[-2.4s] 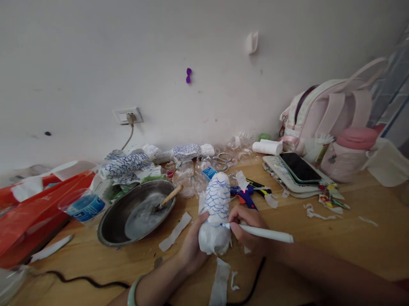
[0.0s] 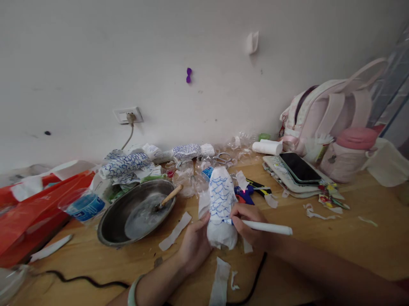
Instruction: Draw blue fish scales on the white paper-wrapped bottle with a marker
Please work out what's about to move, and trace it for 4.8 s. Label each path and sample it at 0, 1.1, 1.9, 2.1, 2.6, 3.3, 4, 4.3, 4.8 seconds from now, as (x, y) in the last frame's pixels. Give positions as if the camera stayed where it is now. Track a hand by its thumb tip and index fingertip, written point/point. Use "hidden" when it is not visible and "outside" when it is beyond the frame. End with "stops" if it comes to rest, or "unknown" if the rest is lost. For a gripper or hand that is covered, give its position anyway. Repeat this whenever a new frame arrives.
white paper-wrapped bottle with blue scales: (221, 208) (215, 207) (215, 210) (213, 210) (219, 211) (214, 208) (220, 208) (220, 210) (215, 210)
white marker with blue tip: (259, 226) (260, 228) (256, 234) (259, 231) (259, 228) (257, 234) (259, 228) (257, 228) (260, 225)
left hand: (215, 213)/(221, 211) (207, 214)/(218, 209) (215, 212)/(220, 213) (209, 210)/(217, 210) (213, 212)/(219, 210) (213, 213)/(218, 213) (213, 216)/(222, 211) (217, 217)/(223, 214) (207, 214)/(218, 211)

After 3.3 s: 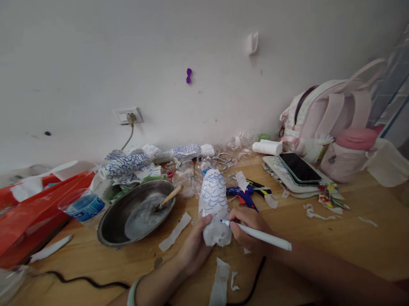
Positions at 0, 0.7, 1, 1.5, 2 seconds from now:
white marker with blue tip: (257, 235) (259, 229) (257, 229) (260, 225) (245, 225)
left hand: (213, 214)/(218, 214) (213, 216)/(222, 211) (217, 217)/(223, 214) (207, 214)/(218, 211) (201, 207)/(212, 204)
right hand: (231, 222)/(233, 231) (233, 220)/(237, 232) (231, 220)/(236, 231) (234, 216)/(239, 228) (232, 208)/(226, 205)

